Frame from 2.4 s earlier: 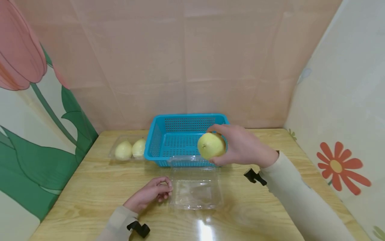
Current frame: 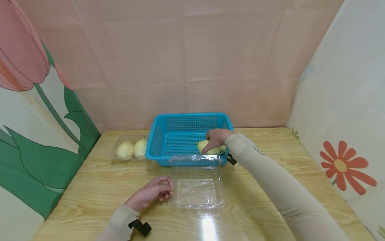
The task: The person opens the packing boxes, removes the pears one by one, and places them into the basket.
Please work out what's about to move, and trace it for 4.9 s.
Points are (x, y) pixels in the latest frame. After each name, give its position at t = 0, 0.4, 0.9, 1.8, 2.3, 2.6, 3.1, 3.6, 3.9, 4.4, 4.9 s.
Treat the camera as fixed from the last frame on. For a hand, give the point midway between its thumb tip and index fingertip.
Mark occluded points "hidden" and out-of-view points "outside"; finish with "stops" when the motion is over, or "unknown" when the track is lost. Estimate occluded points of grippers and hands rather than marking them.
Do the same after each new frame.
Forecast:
clear plastic clamshell box: (196, 183) (196, 183) (196, 183) (196, 183) (196, 183) (196, 183) (196, 183) (201, 184) (204, 184) (217, 186) (237, 184)
right hand: (211, 146) (212, 147) (213, 149) (221, 145) (232, 157) (231, 158) (233, 175) (231, 187) (234, 188) (249, 188) (268, 185)

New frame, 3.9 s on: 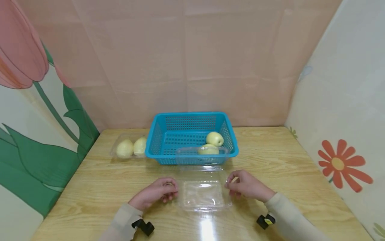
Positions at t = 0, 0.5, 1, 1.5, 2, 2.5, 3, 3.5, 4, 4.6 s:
clear plastic clamshell box: (203, 183) (217, 184) (236, 182) (250, 179) (260, 174) (259, 165) (256, 157) (254, 152) (255, 148) (258, 146)
left hand: (184, 191) (176, 187) (174, 186) (175, 187) (171, 183) (170, 183) (169, 183) (169, 183) (168, 183) (164, 178)
right hand: (233, 186) (248, 186) (267, 183) (282, 180) (294, 177) (291, 166) (285, 157) (281, 149) (282, 141) (289, 139)

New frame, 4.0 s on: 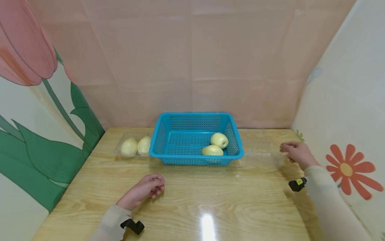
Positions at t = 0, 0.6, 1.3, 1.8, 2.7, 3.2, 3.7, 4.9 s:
clear plastic clamshell box: (135, 146) (135, 146) (135, 146) (135, 146) (135, 146) (133, 147) (133, 154) (131, 167)
yellow pear: (129, 147) (129, 147) (129, 147) (129, 147) (129, 147) (126, 150) (125, 156) (121, 169)
yellow pear: (145, 145) (145, 145) (145, 145) (145, 145) (145, 145) (143, 147) (142, 154) (141, 166)
left hand: (171, 183) (167, 178) (136, 160) (127, 156) (124, 154) (119, 152) (119, 157) (116, 168)
right hand: (288, 144) (296, 142) (281, 149) (254, 183) (246, 190) (242, 191) (240, 192) (238, 193)

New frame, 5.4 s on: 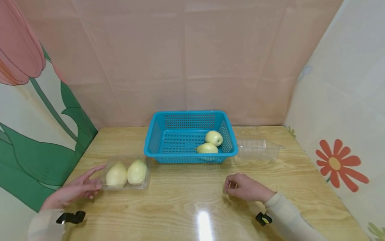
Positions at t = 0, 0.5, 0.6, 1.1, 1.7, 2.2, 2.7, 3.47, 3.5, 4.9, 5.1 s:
clear plastic clamshell box: (126, 174) (138, 181) (142, 181) (164, 185) (183, 184) (193, 182) (194, 182) (196, 182) (197, 182) stops
yellow pear: (116, 176) (128, 182) (132, 182) (153, 185) (173, 183) (182, 182) (183, 183) (186, 182) stops
yellow pear: (137, 172) (148, 180) (153, 181) (175, 185) (194, 182) (203, 180) (205, 180) (206, 177) (207, 177) stops
left hand: (110, 175) (122, 179) (126, 180) (145, 182) (164, 182) (173, 182) (175, 185) (181, 192) stops
right hand: (232, 191) (232, 192) (232, 193) (231, 193) (228, 194) (227, 191) (229, 188) (209, 189) (206, 191) (184, 195) (183, 194)

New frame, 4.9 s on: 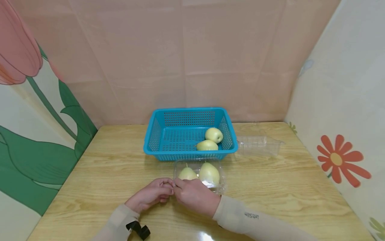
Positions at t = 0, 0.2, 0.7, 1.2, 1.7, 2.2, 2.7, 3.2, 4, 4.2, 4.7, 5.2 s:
left hand: (181, 191) (180, 192) (180, 192) (181, 191) (181, 193) (180, 193) (179, 191) (183, 177) (194, 180) (195, 183) (196, 187) (196, 184)
right hand: (184, 192) (184, 192) (183, 186) (189, 173) (216, 160) (237, 169) (228, 177) stops

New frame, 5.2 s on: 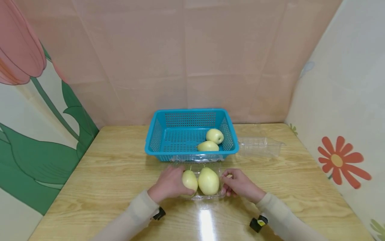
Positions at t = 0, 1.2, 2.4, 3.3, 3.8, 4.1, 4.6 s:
yellow pear: (188, 182) (166, 185) (158, 125) (179, 133) (178, 133) (171, 131) (170, 131)
left hand: (197, 184) (176, 185) (166, 122) (175, 124) (177, 129) stops

